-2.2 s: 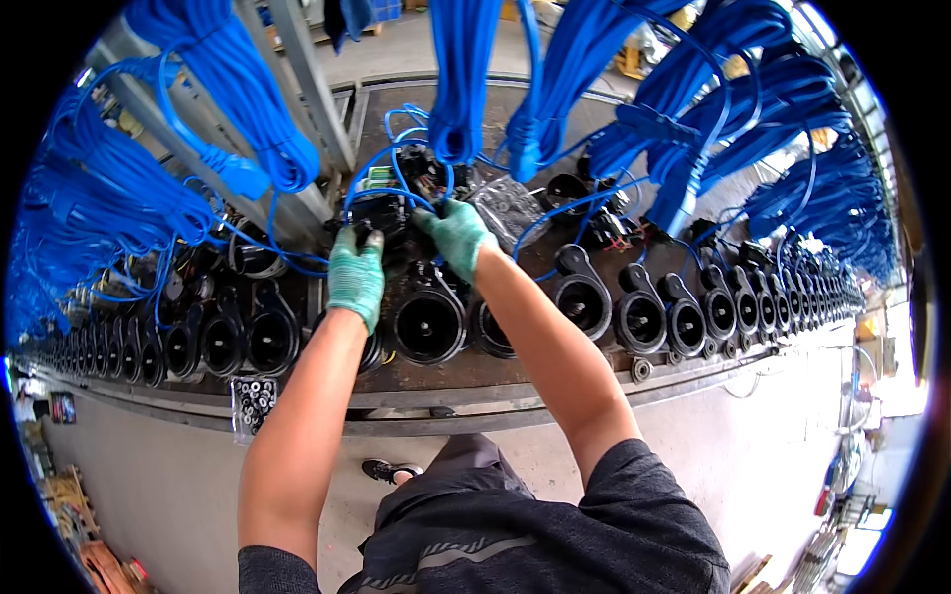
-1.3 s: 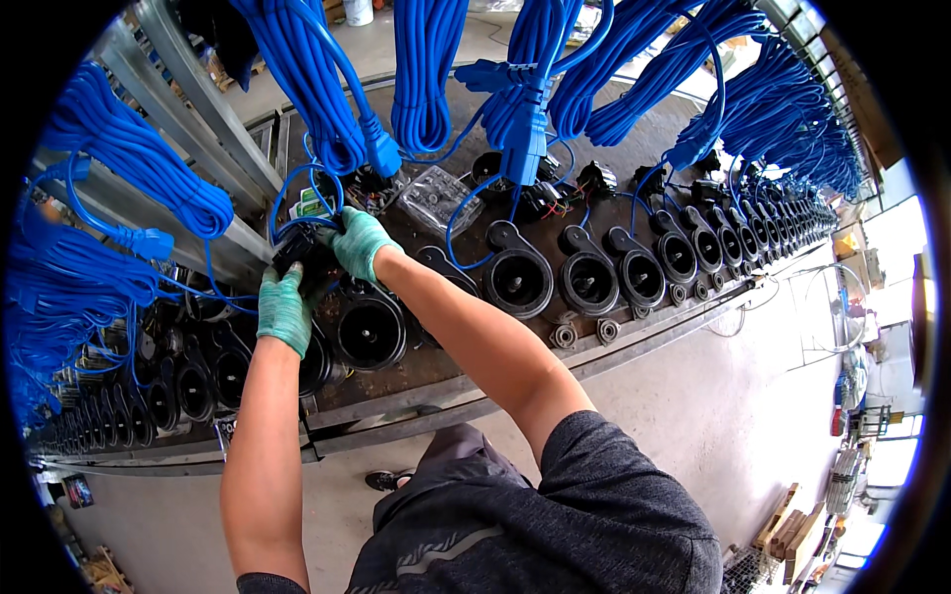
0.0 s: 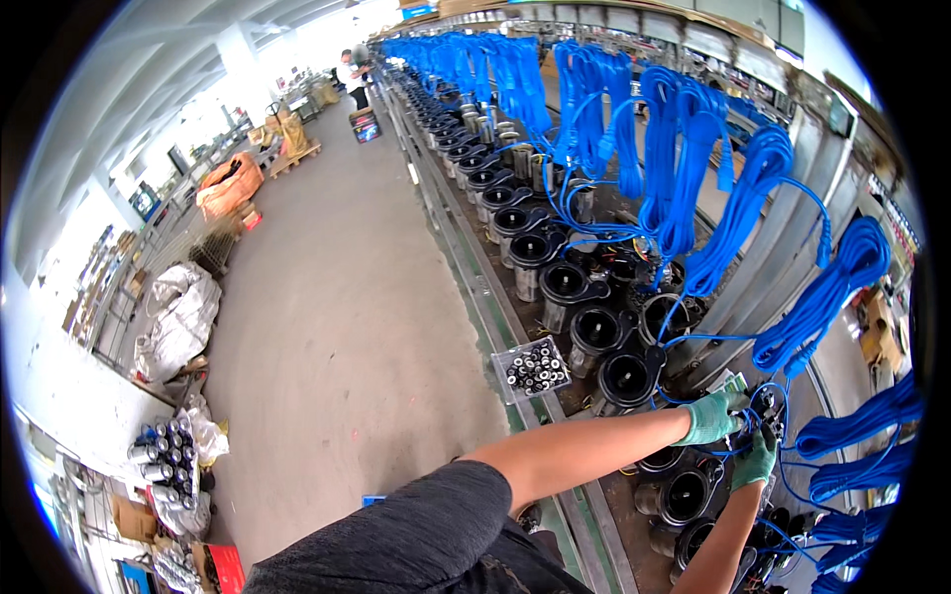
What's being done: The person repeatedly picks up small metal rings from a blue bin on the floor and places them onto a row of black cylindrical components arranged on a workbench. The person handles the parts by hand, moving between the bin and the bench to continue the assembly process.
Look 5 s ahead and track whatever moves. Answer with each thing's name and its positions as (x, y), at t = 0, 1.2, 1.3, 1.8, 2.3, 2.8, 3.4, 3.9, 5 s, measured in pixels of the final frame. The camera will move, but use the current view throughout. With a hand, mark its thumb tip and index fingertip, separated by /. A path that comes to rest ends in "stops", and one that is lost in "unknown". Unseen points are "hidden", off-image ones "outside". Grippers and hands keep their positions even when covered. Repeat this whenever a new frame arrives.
black pump cap with wiring: (761, 413) (738, 401) (773, 410) (770, 409) (768, 426) stops
left hand: (742, 428)/(755, 411) (740, 445)/(751, 416) (751, 419)/(756, 407) (742, 378)/(743, 378) (643, 440)/(652, 440) (618, 432)/(629, 422) (666, 387)/(688, 369) (679, 381)/(687, 369) (449, 472)/(457, 464)
right hand: (762, 432)/(769, 422) (752, 392)/(752, 378) (749, 403)/(755, 384) (766, 400)/(763, 402) (744, 404)/(742, 390) (692, 378)/(701, 374) (703, 352)/(700, 358) (704, 354)/(697, 366) (724, 441)/(718, 421)

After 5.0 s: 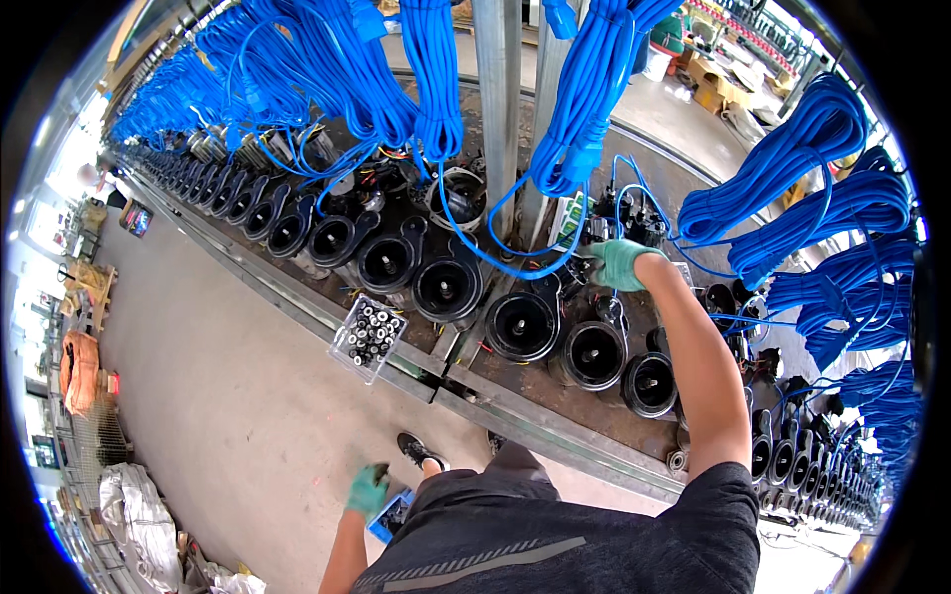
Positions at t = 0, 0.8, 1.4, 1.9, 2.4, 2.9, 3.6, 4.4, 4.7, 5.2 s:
left hand: (386, 473)/(387, 461) (357, 485)/(358, 483) (387, 406)/(390, 400) (359, 523)/(363, 528) outside outside outside outside outside (417, 573)/(418, 567)
right hand: (605, 270)/(584, 256) (675, 427)/(664, 412) (608, 500)/(601, 503) (615, 508)/(607, 508) (519, 484)/(512, 485) (178, 513)/(168, 483) (326, 552)/(328, 539) (411, 547)/(415, 536) (454, 547)/(460, 539) (437, 524)/(440, 517)

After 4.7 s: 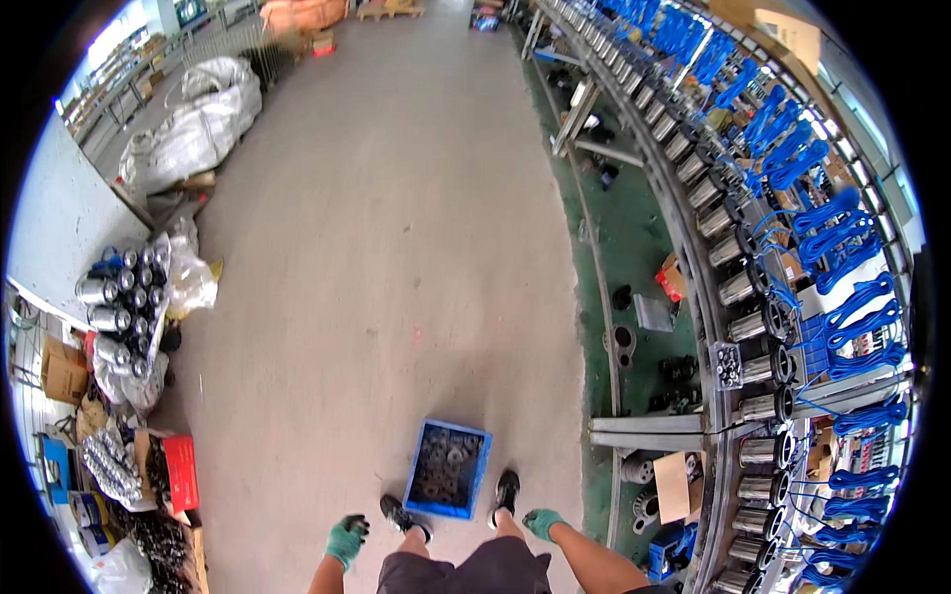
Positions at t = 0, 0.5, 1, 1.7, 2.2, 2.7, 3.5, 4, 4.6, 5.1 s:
stack of metal rings: hidden hidden (460, 455) (456, 486) (451, 486) (443, 483) (443, 480) (482, 497) (644, 474) (707, 440)
left hand: (361, 523)/(364, 518) (418, 501)/(418, 496) (441, 498)/(444, 498) (430, 501)/(436, 500) (431, 501)/(438, 501) (437, 502)/(444, 502) (432, 498)/(434, 495) (460, 484)/(471, 476) (658, 479)/(650, 455) (716, 437)/(714, 427)
right hand: (520, 522)/(523, 520) (472, 482)/(474, 478) (459, 457)/(466, 467) (450, 488)/(455, 474) (446, 490)/(453, 479) (438, 484)/(441, 476) (436, 480)/(437, 478) (490, 496)/(482, 482) (642, 478)/(635, 456) (712, 450)/(710, 426)

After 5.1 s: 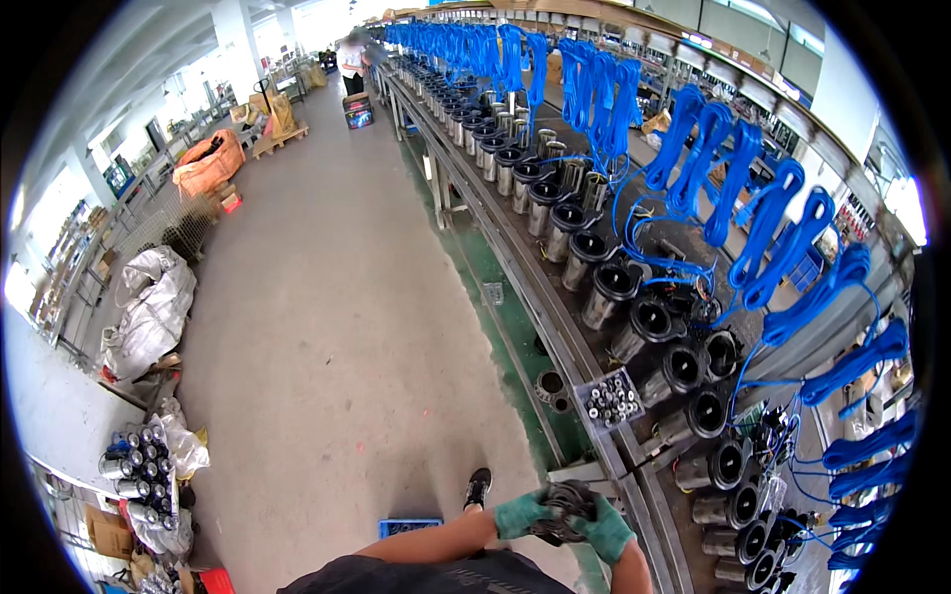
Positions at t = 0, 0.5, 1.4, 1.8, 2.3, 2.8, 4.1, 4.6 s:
stack of metal rings: (565, 511) (600, 459) (557, 419) (574, 429) (581, 436) (643, 478) (652, 491) (628, 473)
metal flange ring: hidden hidden (668, 583) (688, 588) (695, 581) (692, 556) stops
left hand: (564, 511)/(582, 490) (587, 452)/(603, 448) (558, 415)/(565, 417) (578, 427)/(580, 423) (586, 433)/(587, 428) (643, 489)/(649, 477) (657, 490)/(657, 483) (631, 465)/(636, 462)
right hand: (569, 522)/(578, 490) (613, 478)/(631, 456) (670, 586)/(678, 581) (690, 592)/(697, 586) (690, 584)/(702, 573) (681, 535)/(689, 524) (660, 520)/(668, 511) (664, 494)/(663, 491)

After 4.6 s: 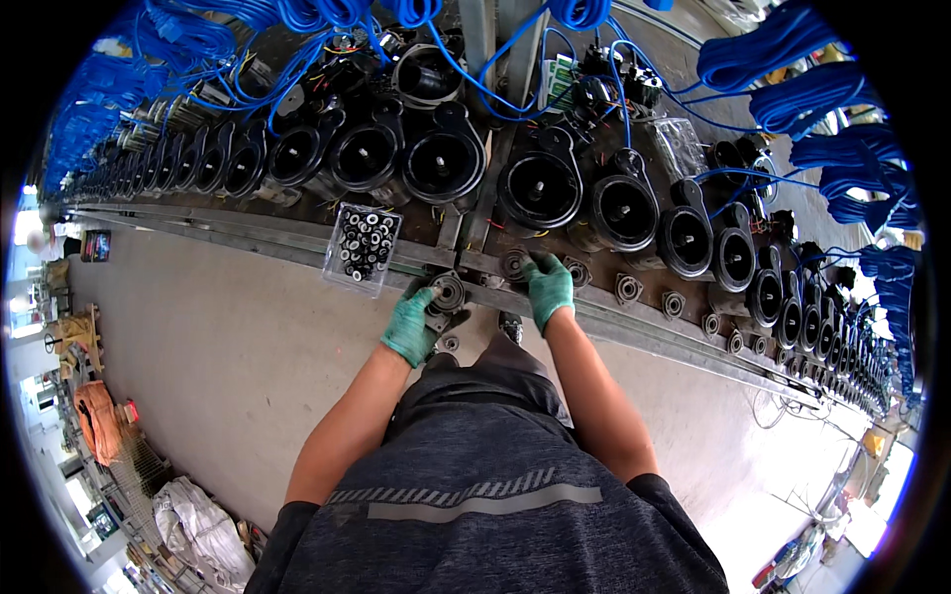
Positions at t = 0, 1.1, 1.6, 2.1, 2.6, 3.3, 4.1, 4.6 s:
clear plastic box of seals: (364, 245) (364, 245) (379, 248) (354, 268) (345, 261) (479, 157) (505, 138) hidden
stack of metal rings: (444, 294) (404, 286) hidden hidden hidden hidden hidden hidden
metal flange ring: hidden hidden (431, 258) (408, 226) (383, 228) (383, 228) (383, 228) hidden
left hand: (436, 287)/(444, 272) (378, 268)/(395, 256) (363, 277)/(365, 272) (317, 286)/(329, 282) (320, 277)/(312, 265) (420, 139)/(420, 126) (396, 387)/(395, 383) (517, 489)/(519, 485)
right hand: (521, 261)/(521, 253) (417, 290)/(410, 284) (442, 269)/(444, 257) (411, 242)/(413, 225) (379, 262)/(386, 254) (514, 202)/(519, 200) (523, 362)/(521, 350) (484, 362)/(482, 352)

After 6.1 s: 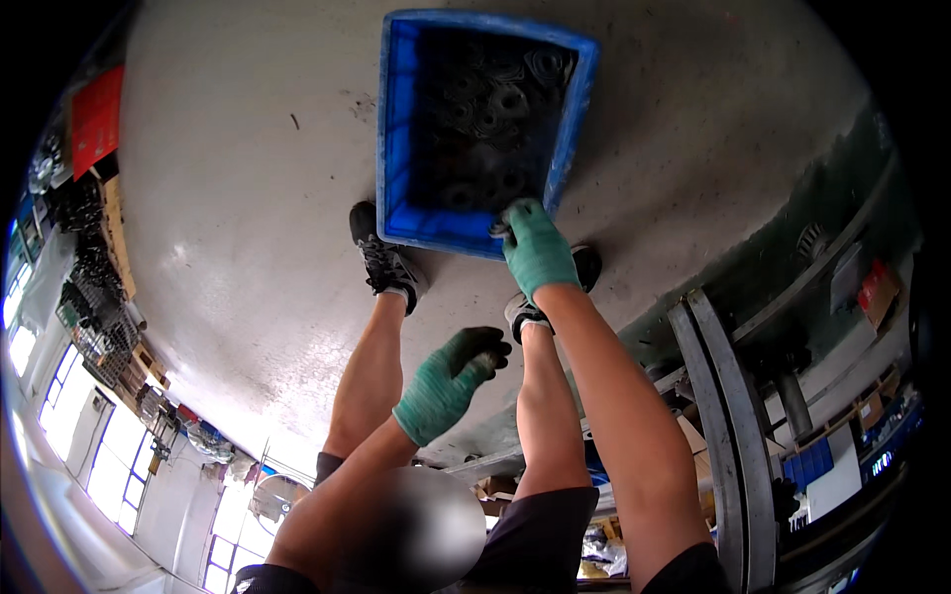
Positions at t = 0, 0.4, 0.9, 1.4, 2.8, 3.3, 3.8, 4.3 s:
handful of metal rings: hidden hidden (498, 169) (500, 182) (507, 122) (486, 128) stops
left hand: (491, 359)/(497, 334) (488, 337)/(494, 309) (472, 299)/(479, 276) (461, 285)/(470, 263) (464, 284)/(474, 263) (465, 286)/(475, 265) (470, 291)/(480, 271) (456, 282)/(465, 263)
right hand: (512, 236)/(509, 219) (498, 221)/(503, 195) (479, 211)/(484, 178) (485, 207)/(489, 184) (483, 115)/(507, 104) (466, 119)/(483, 109) (457, 127)/(468, 111) (486, 121)/(491, 104)

